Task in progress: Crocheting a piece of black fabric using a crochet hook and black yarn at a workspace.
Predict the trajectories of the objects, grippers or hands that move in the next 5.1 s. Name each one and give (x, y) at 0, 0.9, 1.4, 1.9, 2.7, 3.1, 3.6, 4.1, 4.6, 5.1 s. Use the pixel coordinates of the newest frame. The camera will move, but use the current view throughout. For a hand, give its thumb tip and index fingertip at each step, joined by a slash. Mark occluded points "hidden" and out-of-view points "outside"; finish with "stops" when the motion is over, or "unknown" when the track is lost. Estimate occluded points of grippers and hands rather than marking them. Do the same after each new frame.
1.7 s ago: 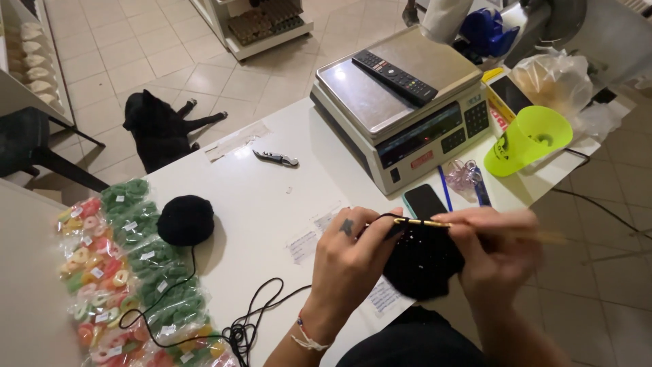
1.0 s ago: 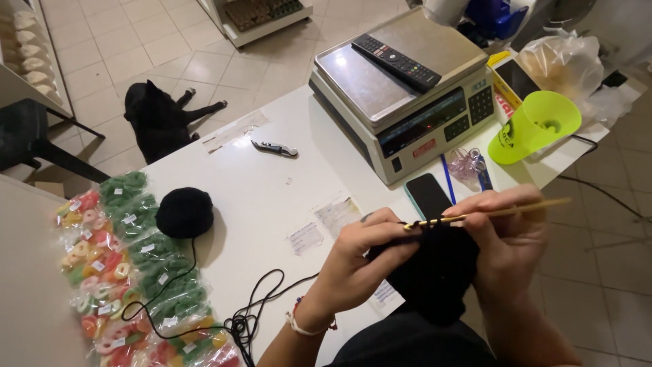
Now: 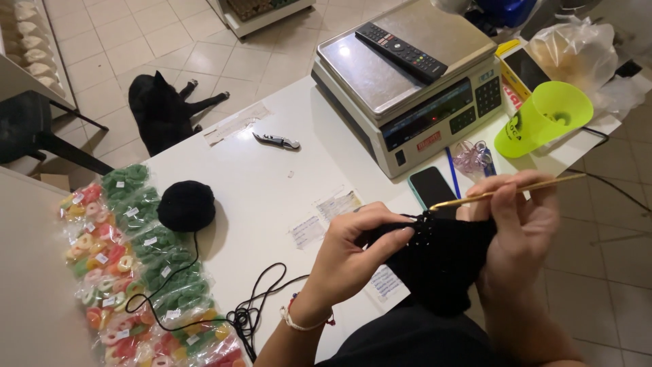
gold crochet hook: (507, 192) (516, 199) (514, 216) (500, 229) (492, 242) (436, 270) (465, 221) (479, 207) (466, 272) (501, 220)
black crocheted fabric: (438, 260) (433, 261) (429, 264) (432, 266) (417, 257) (391, 234) (421, 254) (434, 260) (426, 237) (447, 275)
left hand: (409, 233)/(415, 230) (410, 234)/(417, 224) (408, 227)/(415, 231) (396, 238)/(406, 233) (386, 221)/(399, 222) (395, 223)/(395, 211) (408, 225)/(416, 213) (408, 228)/(412, 221) (407, 211)/(397, 220) (431, 255)/(431, 249)
right hand: (504, 190)/(505, 190) (508, 196)/(515, 195) (490, 212)/(512, 213) (477, 223)/(500, 225) (458, 235)/(499, 234) (409, 244)/(427, 254) (442, 217)/(473, 223) (478, 205)/(484, 206) (437, 263)/(463, 268) (496, 218)/(511, 216)

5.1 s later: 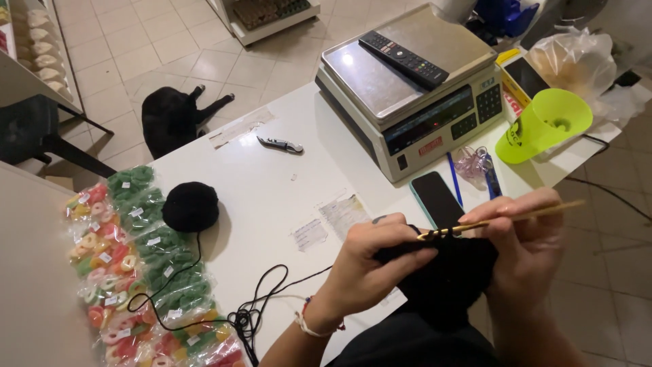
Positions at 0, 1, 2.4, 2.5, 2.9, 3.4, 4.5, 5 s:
gold crochet hook: (499, 220) (485, 207) (515, 227) (493, 220) (473, 267) (502, 208) (514, 240) (471, 277)
black crocheted fabric: (446, 273) (451, 275) (449, 268) (447, 273) (433, 244) (451, 269) (449, 254) (428, 241)
left hand: (431, 254)/(430, 248) (418, 241)/(429, 240) (410, 231)/(417, 226) (413, 233)/(417, 223) (410, 209)/(404, 213) (421, 251)/(430, 241) (419, 229)/(420, 217) (411, 219)/(411, 209)
right hand: (495, 217)/(509, 217) (497, 198)/(495, 209) (513, 220)/(521, 221) (496, 216)/(499, 217) (448, 261)/(469, 264) (503, 210)/(504, 205) (483, 232)/(507, 229) (447, 265)/(463, 268)

